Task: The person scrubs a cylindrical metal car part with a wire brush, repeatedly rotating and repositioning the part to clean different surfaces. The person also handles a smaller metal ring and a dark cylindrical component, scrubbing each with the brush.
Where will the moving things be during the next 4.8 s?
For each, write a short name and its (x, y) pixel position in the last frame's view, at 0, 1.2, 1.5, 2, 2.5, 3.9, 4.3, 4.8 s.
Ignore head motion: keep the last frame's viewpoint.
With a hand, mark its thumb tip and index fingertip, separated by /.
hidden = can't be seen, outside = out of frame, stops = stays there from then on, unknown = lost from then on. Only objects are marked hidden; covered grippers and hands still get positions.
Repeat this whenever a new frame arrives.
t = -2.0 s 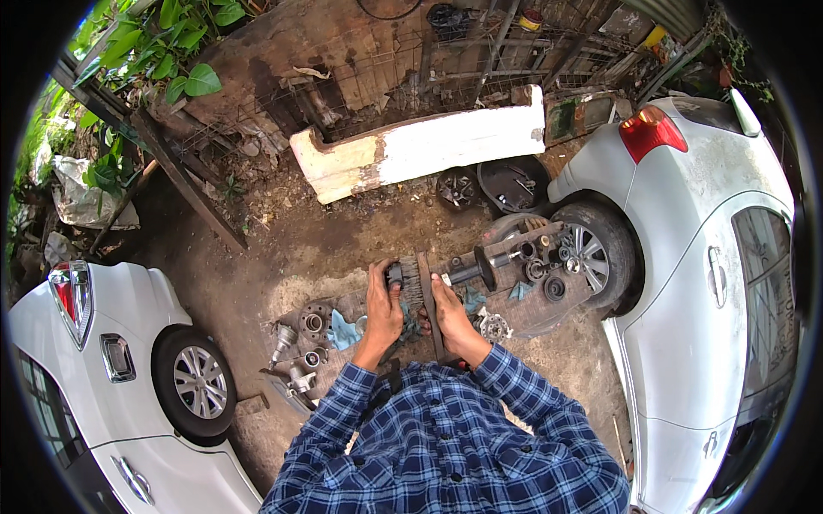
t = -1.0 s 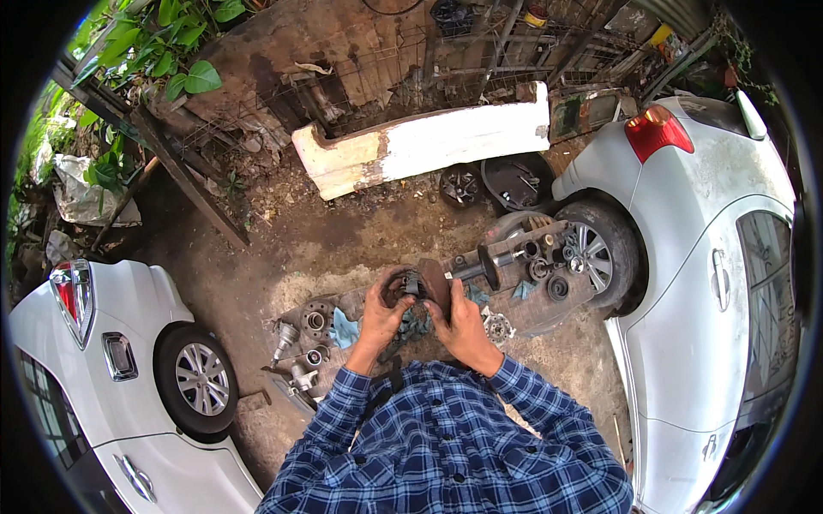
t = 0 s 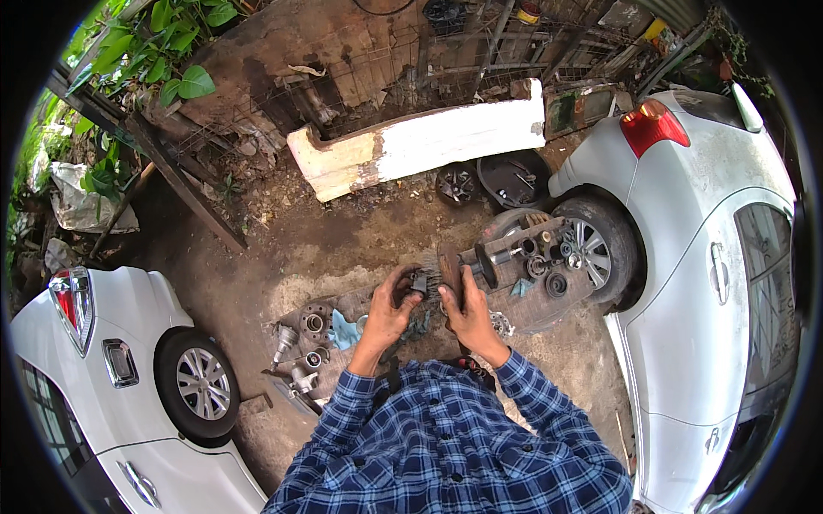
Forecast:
dark cylindrical metal car part: (415, 281) (407, 281) (409, 278) (409, 281) (410, 293) (407, 289) (409, 282) (397, 279)
wooden-handled wire brush: (450, 280) (481, 288) (482, 287) (460, 289) (449, 293) (439, 297) (442, 289) (485, 271)
left hand: (421, 294)/(412, 267) (394, 293)/(406, 263) (394, 291)/(411, 259) (398, 289)/(400, 265) (408, 299)/(405, 277) (407, 291)/(404, 274) (410, 288)/(403, 269) (385, 285)/(393, 267)
right hand: (439, 293)/(455, 272) (484, 263)/(474, 263) (486, 267)/(478, 255) (449, 302)/(464, 281) (440, 308)/(453, 284) (433, 306)/(443, 290) (430, 303)/(443, 283) (467, 276)/(480, 266)

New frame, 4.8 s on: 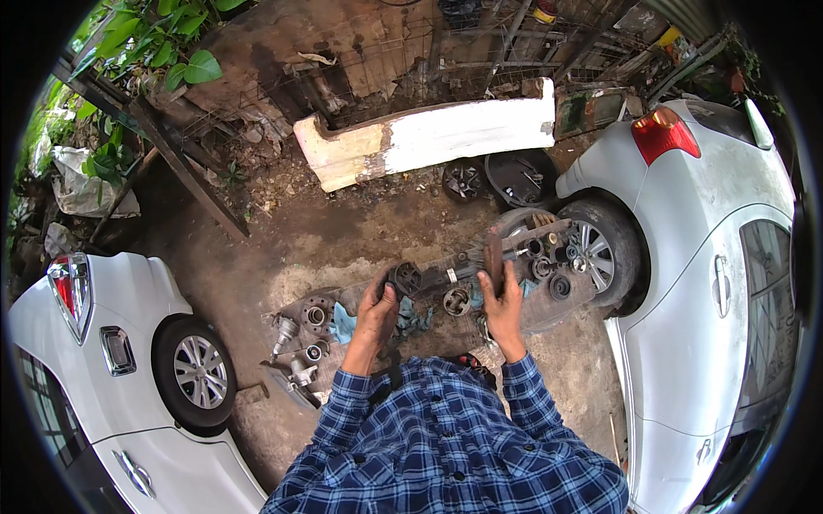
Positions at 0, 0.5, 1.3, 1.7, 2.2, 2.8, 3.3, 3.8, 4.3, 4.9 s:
dark cylindrical metal car part: (405, 278) (408, 277) (414, 290) (415, 286) (410, 281) (421, 278) (428, 277) (432, 281) (439, 276) (442, 296)
wooden-handled wire brush: (494, 272) (481, 282) (455, 293) (447, 292) (443, 287) (452, 289) (461, 284) (465, 282) (470, 285) (476, 310)
left hand: (392, 283)/(401, 264) (386, 278)/(407, 264) (405, 289)/(408, 276) (407, 286)/(405, 272) (402, 283)/(402, 273) (409, 277)/(410, 266) (414, 277)/(412, 266) (418, 280)/(416, 269) (432, 278)/(426, 266) (436, 296)/(436, 283)
right hand: (476, 277)/(489, 267) (471, 288)/(486, 270) (454, 304)/(464, 286) (443, 306)/(455, 286) (440, 303)/(448, 286) (445, 306)/(454, 285) (454, 301)/(463, 281) (450, 304)/(461, 283) (466, 299)/(479, 279) (470, 322)/(477, 299)

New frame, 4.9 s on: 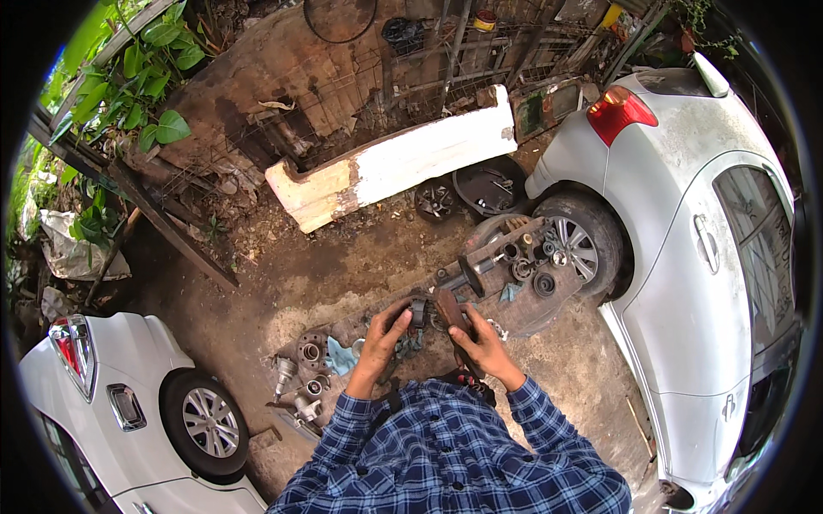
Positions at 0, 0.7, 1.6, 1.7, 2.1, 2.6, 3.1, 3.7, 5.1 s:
dark cylindrical metal car part: (418, 311) (398, 311) (400, 323) (395, 322) (392, 322) (398, 330) (390, 336) (476, 369) (478, 418)
wooden-handled wire brush: (454, 319) (435, 346) (424, 343) (418, 355) (420, 351) (425, 357) (420, 365) (507, 388) (529, 409)
left hand: (410, 311)/(413, 301) (393, 315)/(381, 283) (394, 322)/(382, 297) (392, 319)/(380, 298) (390, 319)/(374, 297) (396, 329)/(379, 301) (387, 335)/(373, 310) (474, 370)/(452, 346) (494, 432)/(468, 401)
right hand: (450, 331)/(455, 309) (437, 348)/(437, 315) (428, 351)/(429, 330) (424, 352)/(425, 331) (428, 351)/(426, 332) (429, 359)/(428, 339) (425, 371)/(422, 349) (508, 396)/(505, 371) (543, 408)/(520, 392)

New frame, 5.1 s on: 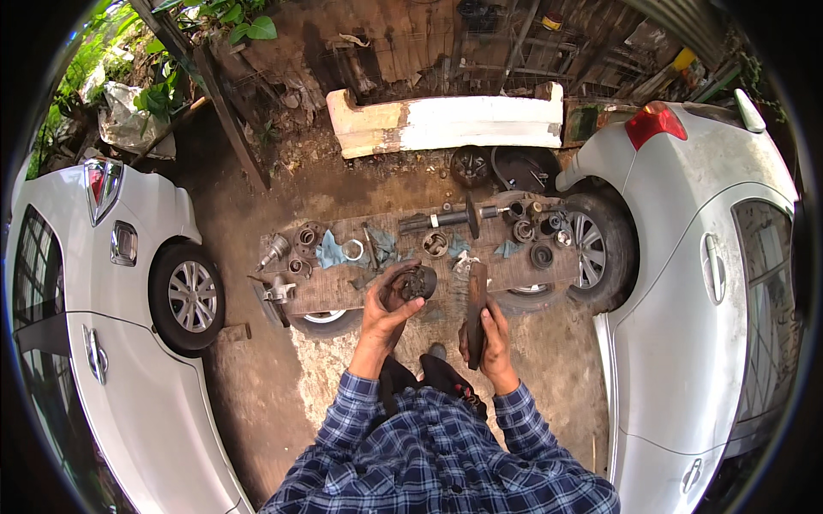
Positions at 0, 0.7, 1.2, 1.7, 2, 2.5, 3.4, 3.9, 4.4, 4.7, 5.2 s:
dark cylindrical metal car part: (417, 283) (362, 266) (296, 243) (281, 238) (278, 239) (290, 247) (282, 270) (278, 272) (285, 272) (271, 267) (283, 269)
wooden-handled wire brush: (475, 311) (419, 297) (338, 260) (309, 261) (304, 256) (312, 260) (304, 276) (295, 289) (300, 283) (298, 292) (314, 276)
left hand: (426, 303)/(414, 263) (362, 284)/(358, 245) (289, 255)/(302, 227) (275, 243)/(286, 226) (270, 244)/(283, 230) (279, 247)/(293, 238) (272, 263)/(285, 257) (261, 259)/(285, 256) (261, 256)/(285, 255) (252, 255)/(276, 249) (276, 272)/(285, 255)
right hand: (487, 309)/(472, 293) (426, 296)/(415, 281) (337, 260)/(344, 250) (306, 260)/(321, 246) (301, 256)/(317, 243) (307, 263)/(322, 248) (299, 279)/(310, 265) (293, 286)/(300, 274) (296, 285)/(307, 270) (295, 288)/(307, 274) (310, 281)/(319, 269)

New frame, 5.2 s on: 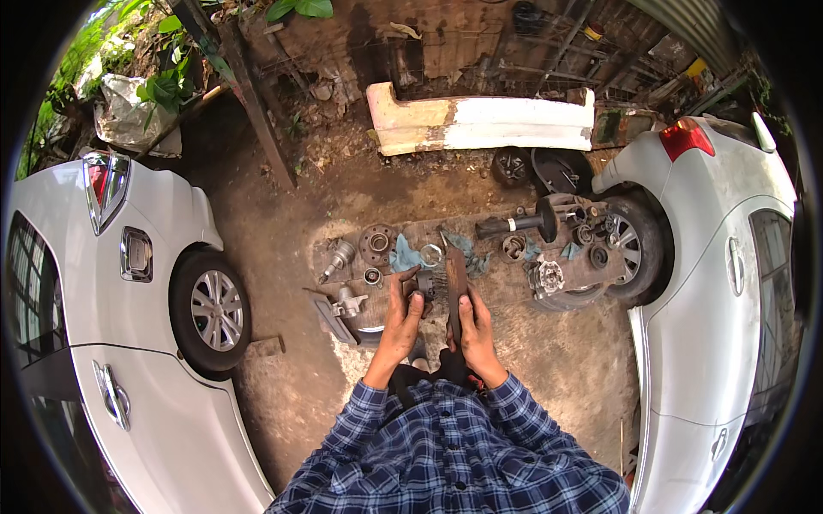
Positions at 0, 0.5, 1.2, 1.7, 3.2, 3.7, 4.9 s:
dark cylindrical metal car part: (419, 288) (422, 309) (418, 310) (408, 306) (415, 312) (399, 291) (401, 290)
wooden-handled wire brush: (457, 293) (455, 302) (451, 303) (443, 306) (450, 301) (462, 297) (438, 304)
left hand: (419, 292)/(411, 269) (415, 300)/(418, 285) (411, 313)/(405, 290) (406, 309)/(401, 291) (406, 314)/(397, 289) (373, 279)/(406, 280) (411, 301)/(406, 273)
right hand: (463, 300)/(453, 284) (465, 307)/(452, 289) (453, 314)/(450, 292) (445, 311)/(442, 293) (450, 309)/(445, 293) (466, 297)/(461, 280) (429, 326)/(438, 296)

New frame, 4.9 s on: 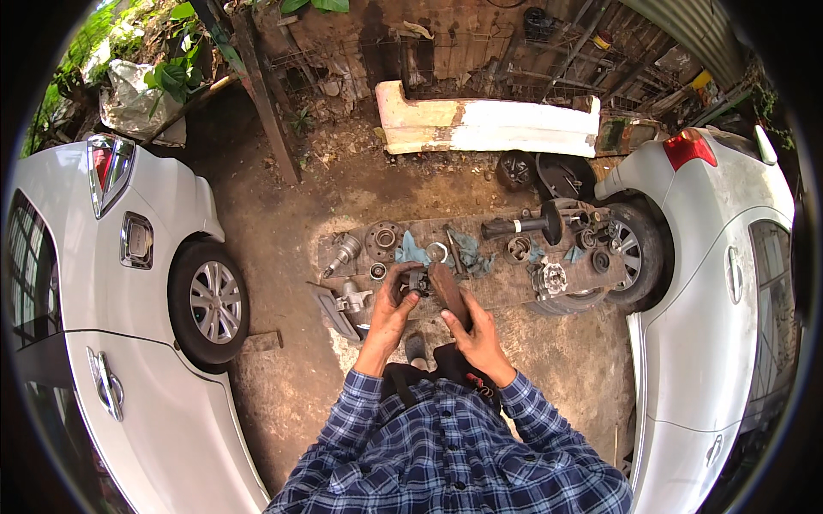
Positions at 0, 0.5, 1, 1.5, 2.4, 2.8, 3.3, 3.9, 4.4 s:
wooden-handled wire brush: (450, 298) (451, 305) (448, 311) (452, 321) (462, 301) (459, 295) (453, 299) (445, 296) (453, 318)
left hand: (424, 293)/(419, 266) (429, 291)/(422, 267) (426, 296)/(420, 271) (414, 281)/(424, 285) (414, 303)/(415, 273) (422, 292)/(424, 271) (418, 285)/(422, 267) (409, 280)/(410, 266) (420, 297)/(413, 269)
right hand: (441, 319)/(450, 290) (446, 323)/(454, 295) (444, 328)/(450, 296) (450, 339)/(448, 303) (465, 317)/(470, 284) (456, 317)/(463, 282) (453, 314)/(463, 285) (440, 310)/(449, 279) (445, 308)/(440, 295)

